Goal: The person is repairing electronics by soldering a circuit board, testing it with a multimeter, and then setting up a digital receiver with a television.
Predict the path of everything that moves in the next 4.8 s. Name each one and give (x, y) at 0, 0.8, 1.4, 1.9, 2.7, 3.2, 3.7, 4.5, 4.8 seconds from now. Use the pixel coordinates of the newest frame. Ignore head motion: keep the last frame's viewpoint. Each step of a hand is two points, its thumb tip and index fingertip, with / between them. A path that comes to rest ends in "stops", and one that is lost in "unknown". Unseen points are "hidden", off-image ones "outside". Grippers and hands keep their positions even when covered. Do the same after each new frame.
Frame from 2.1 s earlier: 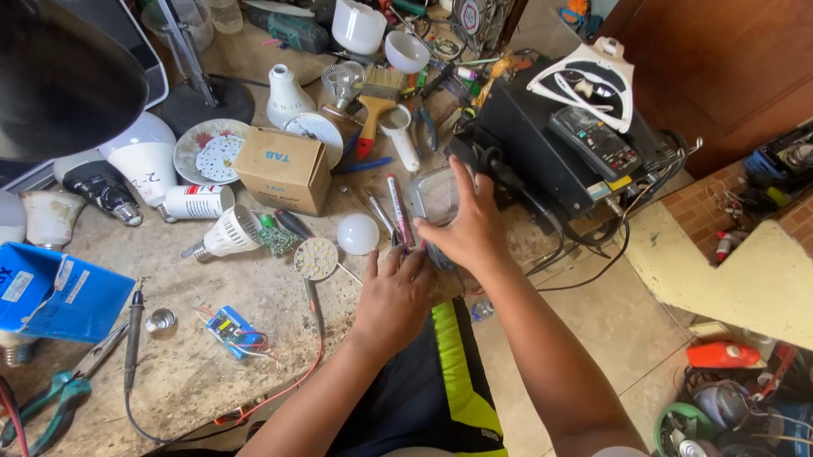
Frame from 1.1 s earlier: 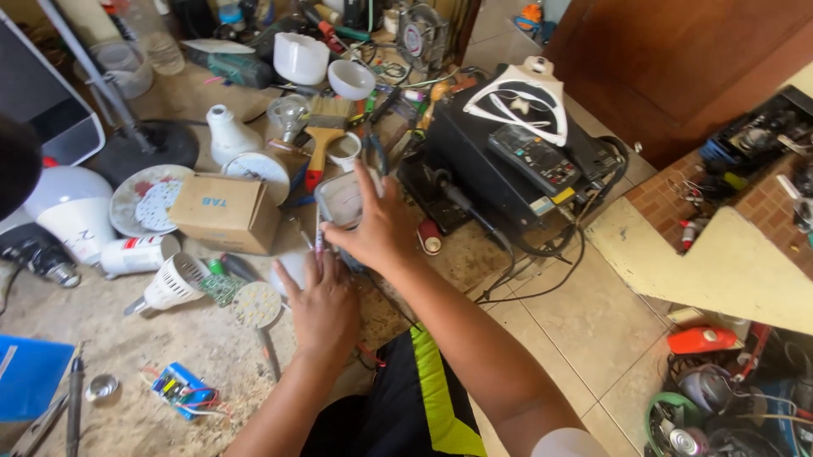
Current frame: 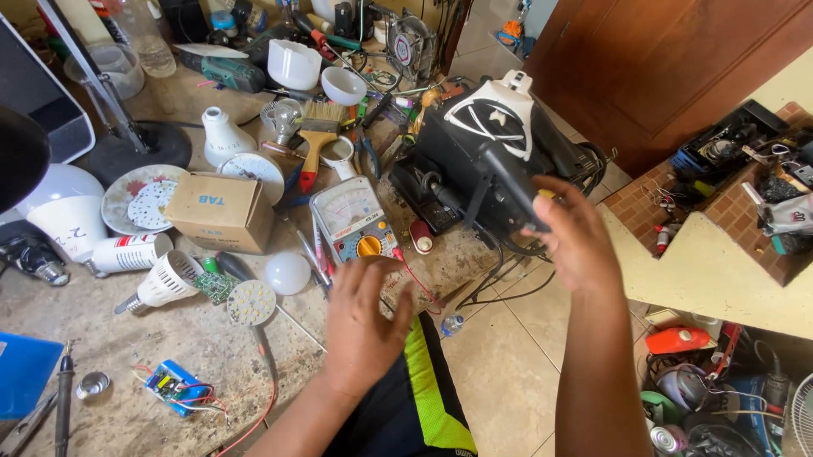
grey analog multimeter with orange dial: (356, 228) (356, 228) (356, 228) (356, 228) (356, 228) (356, 228) (367, 211) (402, 220) (402, 220)
black digital multimeter: (514, 187) (379, 308) (359, 313) (335, 322) (270, 323) (267, 331) (285, 282) (353, 239) (352, 238)
small dark red container with white cap: (420, 236) (420, 236) (420, 236) (420, 236) (407, 224) (371, 157) (337, 147) stops
left hand: (412, 286)/(402, 270) (317, 284)/(377, 274) (305, 293)/(341, 272) (287, 303)/(321, 282) (188, 317)/(254, 285) (189, 324)/(251, 294) (223, 266)/(266, 249) (338, 188)/(343, 210) (333, 181)/(326, 208)
right hand: (538, 207)/(531, 188) (381, 339)/(408, 293) (383, 342)/(386, 306) (365, 353)/(366, 317) (404, 246)/(409, 231) (372, 162)/(378, 159) (344, 239)/(372, 167) (380, 280)/(385, 264) (368, 275)/(369, 264)

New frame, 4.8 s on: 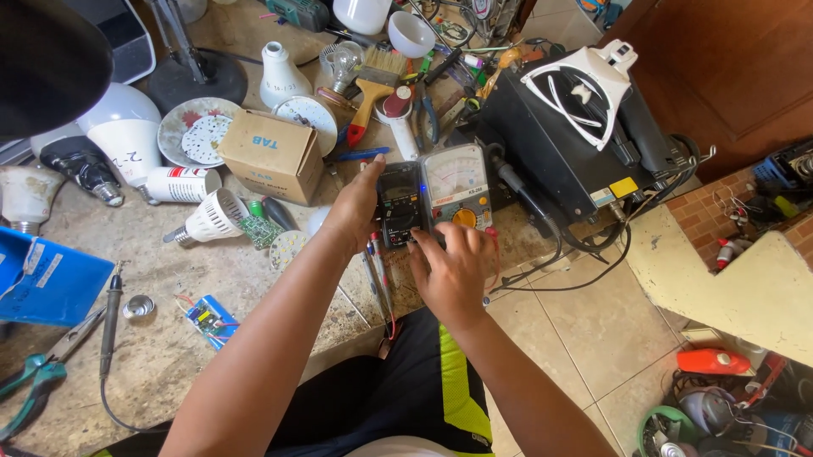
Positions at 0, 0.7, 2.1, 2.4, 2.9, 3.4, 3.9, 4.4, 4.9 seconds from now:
black digital multimeter: (401, 204) (399, 200) (413, 231) (409, 236) (416, 229) (415, 231) (409, 236) stops
left hand: (394, 140)/(377, 168) (384, 146)/(374, 179) (438, 199)/(435, 147) (434, 175)/(426, 151) (427, 179)/(425, 153) (427, 196)/(438, 150) (424, 190)/(437, 153) (427, 182)/(436, 152) (429, 168)/(438, 150)
right hand: (412, 245)/(415, 234) (408, 222)/(404, 217) (436, 262)/(435, 247) (417, 249)/(419, 240) (410, 246)/(411, 243) (490, 235)/(484, 226) (438, 252)/(436, 245) (433, 246)/(426, 238) (432, 245)/(426, 240)

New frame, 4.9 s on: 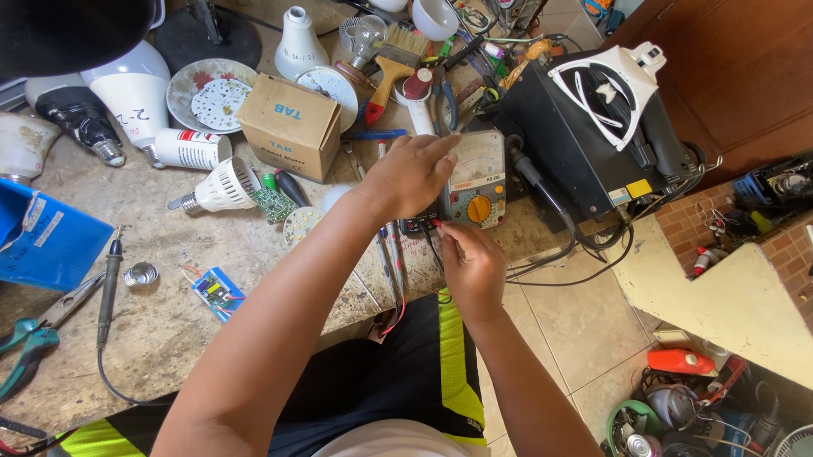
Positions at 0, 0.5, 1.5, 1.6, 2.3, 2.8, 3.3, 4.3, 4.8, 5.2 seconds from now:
black digital multimeter: (422, 218) (420, 220) (420, 199) stops
grey test probe with black tip and lead: (387, 264) (387, 264) (380, 254) (381, 252) (403, 311) (379, 358) (325, 406) (127, 370) (142, 359) (150, 356)
grey test probe with red tip and lead: (399, 258) (396, 258) (391, 248) (394, 245) (412, 304) (388, 351) (349, 386) (315, 284) (279, 332) (280, 310)
left hand: (451, 154)/(458, 137) (451, 155)/(460, 137) (443, 136)/(441, 113) (419, 126)/(415, 97) (392, 358)/(397, 335) (393, 370)/(403, 356) (337, 404)/(345, 375) (154, 345)/(162, 326) (176, 329)/(176, 326) (184, 324)/(181, 322)
right hand: (444, 232)/(440, 226) (445, 235)/(439, 229) (382, 272)/(394, 255) (391, 278)/(396, 267) (406, 367)/(410, 337) (417, 398)/(404, 379) (349, 371)/(339, 365) (298, 281)/(291, 275) (258, 323)/(251, 305) (270, 305)/(259, 292)

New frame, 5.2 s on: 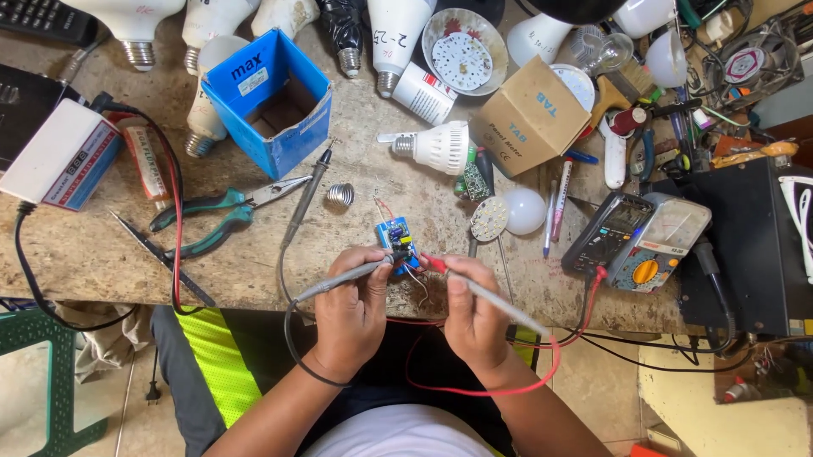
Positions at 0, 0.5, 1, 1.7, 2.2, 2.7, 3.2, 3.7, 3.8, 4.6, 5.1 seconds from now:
grey test probe with black tip and lead: (343, 278) (345, 287) (348, 287) (344, 284) (348, 276) (347, 283) (316, 285) (363, 248) (362, 244) (359, 252) (355, 252)
grey test probe with red tip and lead: (489, 296) (486, 258) (485, 254) (470, 247) (460, 243) (474, 250) (534, 308) (523, 302) (523, 300) (430, 235) (437, 226)
left hand: (383, 263)/(377, 259) (381, 271)/(379, 260) (384, 270)/(382, 258) (385, 270)/(382, 258) (380, 268)/(376, 257) (386, 271)/(382, 261) (341, 261)/(346, 242) (385, 225)/(369, 221) (386, 225)/(362, 224) (383, 230)/(360, 227) (386, 236)/(360, 236)
right hand: (462, 281)/(449, 262) (448, 253)/(440, 250) (444, 252)/(436, 246) (441, 247)/(444, 248) (436, 248)/(433, 253) (448, 250)/(439, 257) (523, 280)/(523, 261) (512, 277)/(506, 265) (511, 278)/(505, 266) (408, 222)/(420, 214) (401, 223)/(430, 205)

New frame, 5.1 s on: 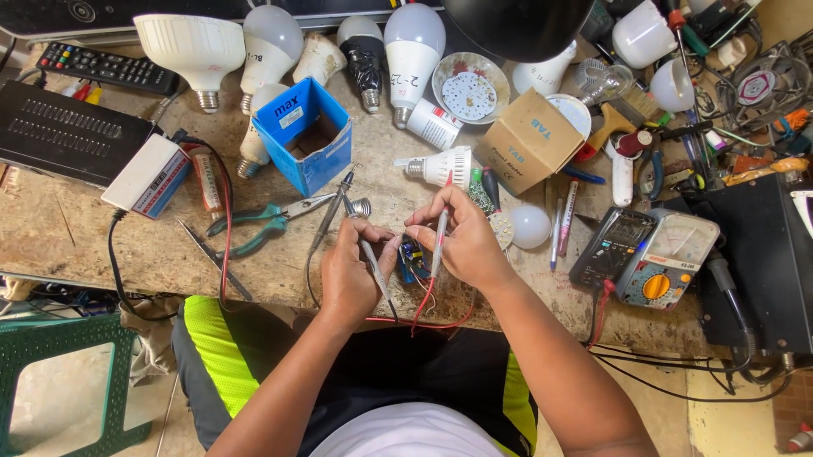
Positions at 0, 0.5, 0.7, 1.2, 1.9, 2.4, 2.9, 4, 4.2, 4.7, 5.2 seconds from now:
grey test probe with red tip and lead: (441, 232) (440, 232) (439, 230) (435, 229) (429, 228) (437, 233) (431, 226) (466, 220) (524, 234) (490, 232) (491, 229)
round LED disc board: (500, 230) (500, 230) (500, 230) (500, 230) (500, 230) (500, 230) (500, 230) (500, 230) (500, 230) (473, 238) (475, 239)
left hand: (396, 241)/(373, 240) (396, 239)/(371, 237) (401, 236)/(376, 231) (400, 233)/(371, 226) (399, 232)/(370, 230) (395, 235)/(366, 234) (392, 235)/(364, 232) (394, 231)/(371, 238) (389, 224)/(366, 236) (387, 226)/(360, 235) (379, 226)/(351, 234)
right hand: (409, 230)/(434, 214) (414, 211)/(440, 202) (404, 219)/(431, 209) (406, 215)/(432, 204) (424, 221)/(421, 228) (410, 225)/(429, 235) (413, 211)/(422, 222) (430, 203)/(444, 210) (484, 221)/(524, 223) (466, 233)/(494, 217) (466, 230)/(499, 217)

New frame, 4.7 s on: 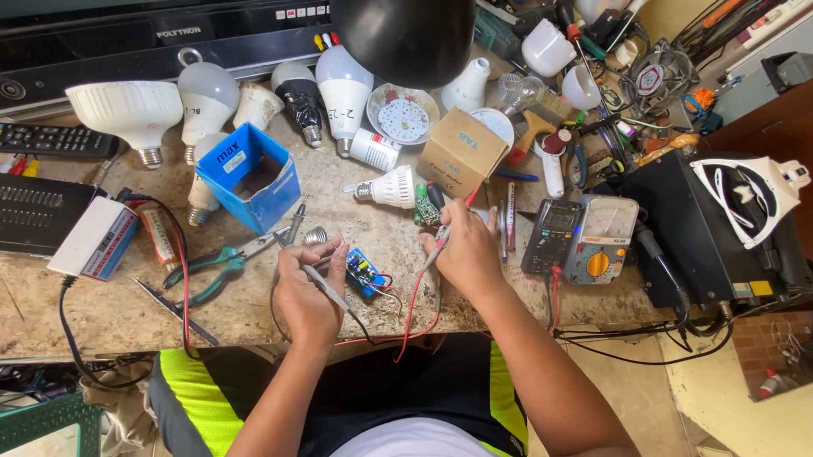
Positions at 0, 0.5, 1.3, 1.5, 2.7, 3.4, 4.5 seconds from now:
grey test probe with black tip and lead: (320, 282) (316, 281) (316, 286) (335, 285) (404, 293) (406, 299) (369, 322)
grey test probe with red tip and lead: (445, 237) (444, 234) (454, 266) (478, 241) (446, 270) (448, 285) (479, 292)
white ribbed LED bulb housing with attached green board: (391, 188) (391, 188) (376, 227) (385, 221) (385, 233) stops
round LED disc board: (429, 245) (431, 245) (443, 256) (446, 250) (426, 274) (432, 297) (442, 292)
left hand: (344, 246)/(319, 258) (337, 246)/(311, 259) (323, 259)/(306, 229) (350, 263)/(330, 228) (422, 282)/(417, 276) (411, 278)/(410, 276) (399, 307)/(393, 290)
right hand: (424, 242)/(445, 223) (422, 239)/(449, 222) (424, 255)/(436, 256) (453, 222)/(456, 215) (431, 278)/(438, 274) (433, 293)/(445, 283) (455, 280)/(450, 264)

